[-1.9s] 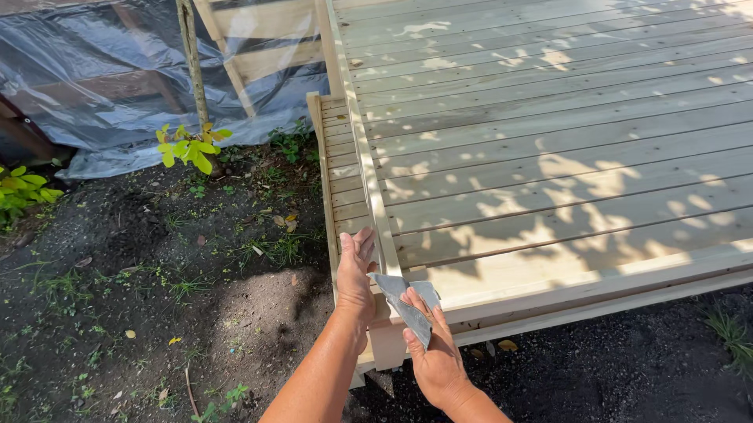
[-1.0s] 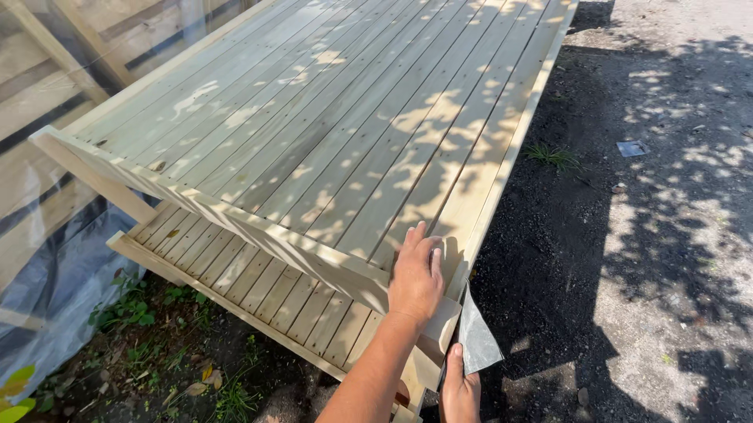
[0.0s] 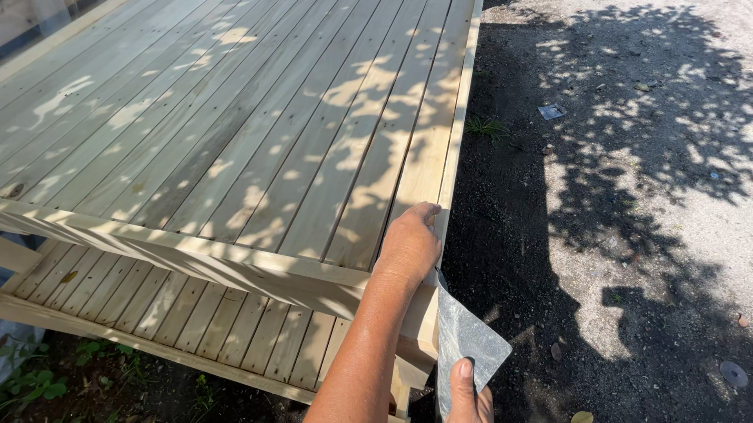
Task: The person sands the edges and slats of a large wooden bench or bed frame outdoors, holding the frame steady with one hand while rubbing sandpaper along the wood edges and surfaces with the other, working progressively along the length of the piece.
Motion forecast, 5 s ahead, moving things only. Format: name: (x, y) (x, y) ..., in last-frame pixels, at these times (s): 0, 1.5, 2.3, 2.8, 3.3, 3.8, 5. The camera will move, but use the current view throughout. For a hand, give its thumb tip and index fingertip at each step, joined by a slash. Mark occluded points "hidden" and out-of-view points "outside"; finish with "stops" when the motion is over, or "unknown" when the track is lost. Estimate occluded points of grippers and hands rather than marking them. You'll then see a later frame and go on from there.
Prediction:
folded gray sandpaper sheet: (466, 343) (462, 347) (451, 349) (444, 368) (439, 371) (442, 369) (439, 328)
left hand: (424, 231)/(436, 210) (423, 184)/(432, 188) (440, 235)/(440, 222) (447, 253)/(435, 229) (450, 247)/(441, 222) (439, 224)/(433, 210) (435, 230)/(432, 219)
right hand: (478, 342)/(469, 338) (457, 330)/(445, 327) (449, 346)/(435, 345) (442, 353)/(426, 354) (446, 345)/(429, 350) (440, 340)/(425, 347) (426, 310)/(418, 327)

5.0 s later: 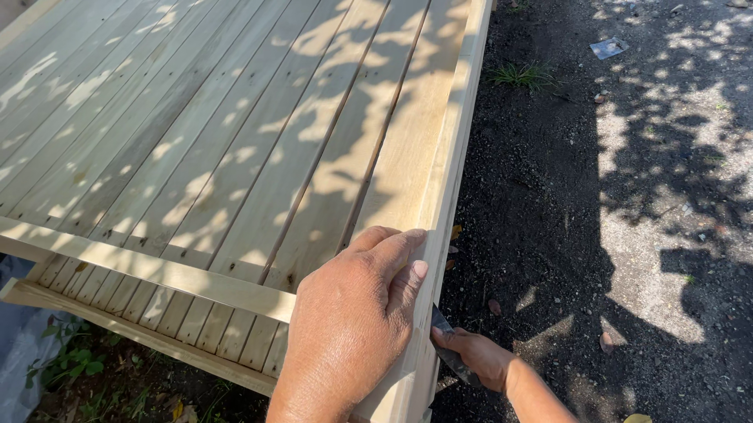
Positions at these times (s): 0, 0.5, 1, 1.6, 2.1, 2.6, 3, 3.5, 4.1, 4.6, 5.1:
folded gray sandpaper sheet: (448, 347) (448, 361) (447, 366) (438, 343) (446, 347) (443, 348) (445, 337) (456, 334) (458, 330) (453, 317) (454, 298)
left hand: (420, 267)/(419, 244) (446, 315)/(443, 259) (450, 294)/(446, 251) (443, 281)/(448, 247) (447, 276)/(448, 245) (442, 274)/(446, 246) (446, 274)/(448, 247) (453, 258)/(446, 244) (452, 259)/(447, 235) (438, 241)/(437, 220) (446, 222)/(436, 225)
right hand: (432, 326)/(422, 343) (426, 343)/(422, 349) (424, 343)/(440, 346) (423, 337)/(428, 348) (423, 326)/(415, 340) (418, 320)/(406, 333) (429, 321)/(416, 334) (453, 330)/(434, 351) (444, 345)/(445, 330) (442, 324)/(436, 316) (452, 315)/(439, 307)

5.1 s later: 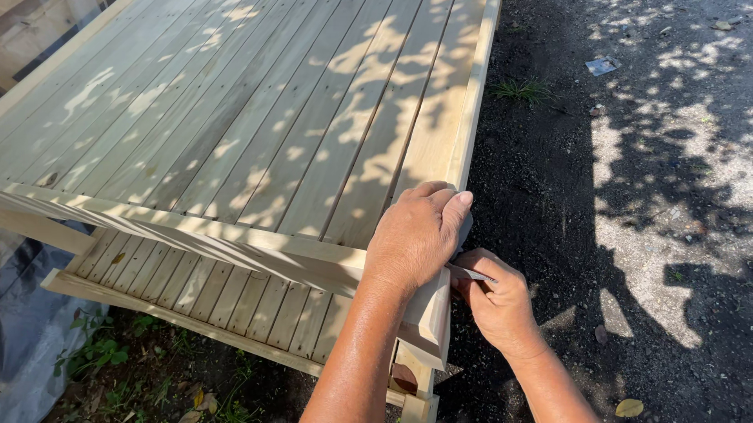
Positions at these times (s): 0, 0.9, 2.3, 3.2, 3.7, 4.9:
folded gray sandpaper sheet: (466, 271) (464, 254) (462, 264) (465, 298) stops
left hand: (465, 198)/(455, 205) (445, 174)/(448, 198) (444, 173)/(444, 205) (446, 175)/(445, 216) (434, 172)/(442, 214) (433, 171)/(441, 212)
right hand: (463, 286)/(453, 279) (465, 280)/(459, 279) (459, 287)/(455, 284) (449, 302)/(442, 295) (447, 299)/(441, 292) (465, 314)/(458, 300)

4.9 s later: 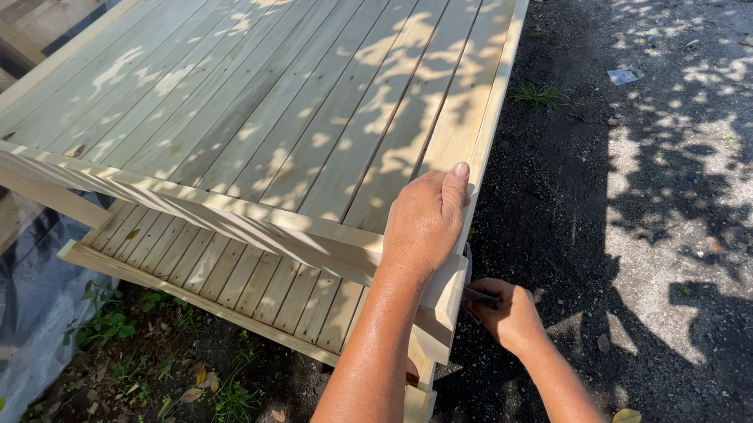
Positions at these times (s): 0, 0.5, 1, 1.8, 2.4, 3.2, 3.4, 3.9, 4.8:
folded gray sandpaper sheet: (478, 293) (477, 302) (484, 333) (484, 316) (485, 312) (475, 350) (488, 286) (484, 297) (475, 312)
left hand: (459, 164)/(461, 205) (471, 176)/(463, 193) (474, 179)/(464, 200) (472, 179)/(465, 197) (473, 177)/(466, 195) (465, 175)/(465, 194) (466, 174)/(465, 193) (475, 184)/(468, 199) (470, 166)/(466, 188)
right hand: (473, 310)/(468, 296) (476, 298)/(468, 282) (481, 321)/(469, 309) (475, 308)/(463, 313) (474, 303)/(458, 311) (469, 332)/(469, 293) (479, 294)/(465, 261) (481, 302)/(465, 261) (481, 298)/(457, 291)

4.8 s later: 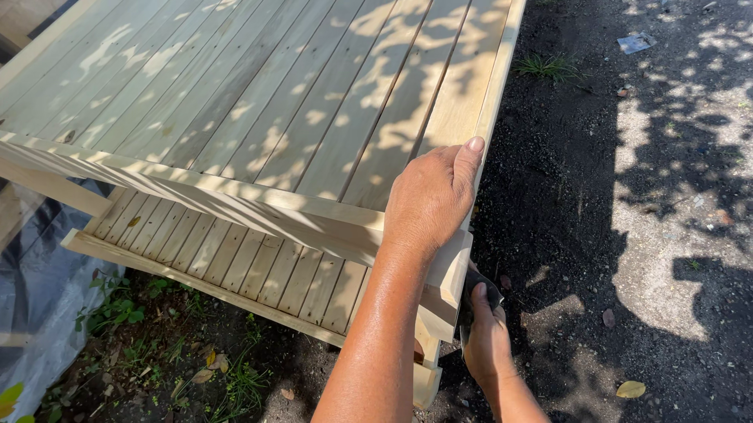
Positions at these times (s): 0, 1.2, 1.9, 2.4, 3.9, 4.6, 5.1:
folded gray sandpaper sheet: (480, 291) (476, 286) (471, 276) (468, 265) (460, 306) (459, 300) (466, 316)
left hand: (475, 138)/(471, 163) (469, 180)/(455, 187) (462, 174)/(451, 183) (464, 177)/(454, 193) (472, 184)/(460, 187) (474, 189)/(466, 186) (474, 189)/(468, 186)
right hand: (486, 278)/(462, 271) (480, 279)/(462, 255) (475, 289)/(461, 270) (469, 276)/(460, 265) (445, 291)/(433, 298) (446, 296)/(432, 307) (461, 317)/(441, 314)

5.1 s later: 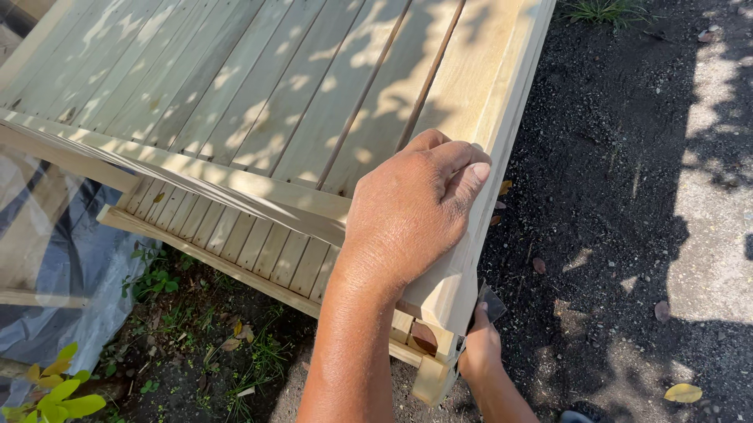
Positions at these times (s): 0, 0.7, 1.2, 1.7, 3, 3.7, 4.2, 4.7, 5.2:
folded gray sandpaper sheet: (489, 304) (497, 312) (493, 321) (497, 313) (508, 290) (517, 210) (524, 223) (519, 254) (515, 260)
left hand: (485, 168)/(479, 163) (497, 173)/(496, 168) (495, 173)/(492, 170) (483, 154)/(482, 160) (471, 165)/(467, 150) (473, 161)/(474, 153) (480, 161)/(479, 157) (476, 167)/(476, 161) (469, 180)/(475, 158)
right hand: (484, 305)/(462, 300) (493, 302)/(467, 296) (493, 325)/(476, 311) (488, 314)/(464, 299) (498, 292)/(466, 284) (497, 224)/(468, 233) (506, 229)/(487, 242) (504, 231)/(482, 233) (500, 242)/(479, 246)

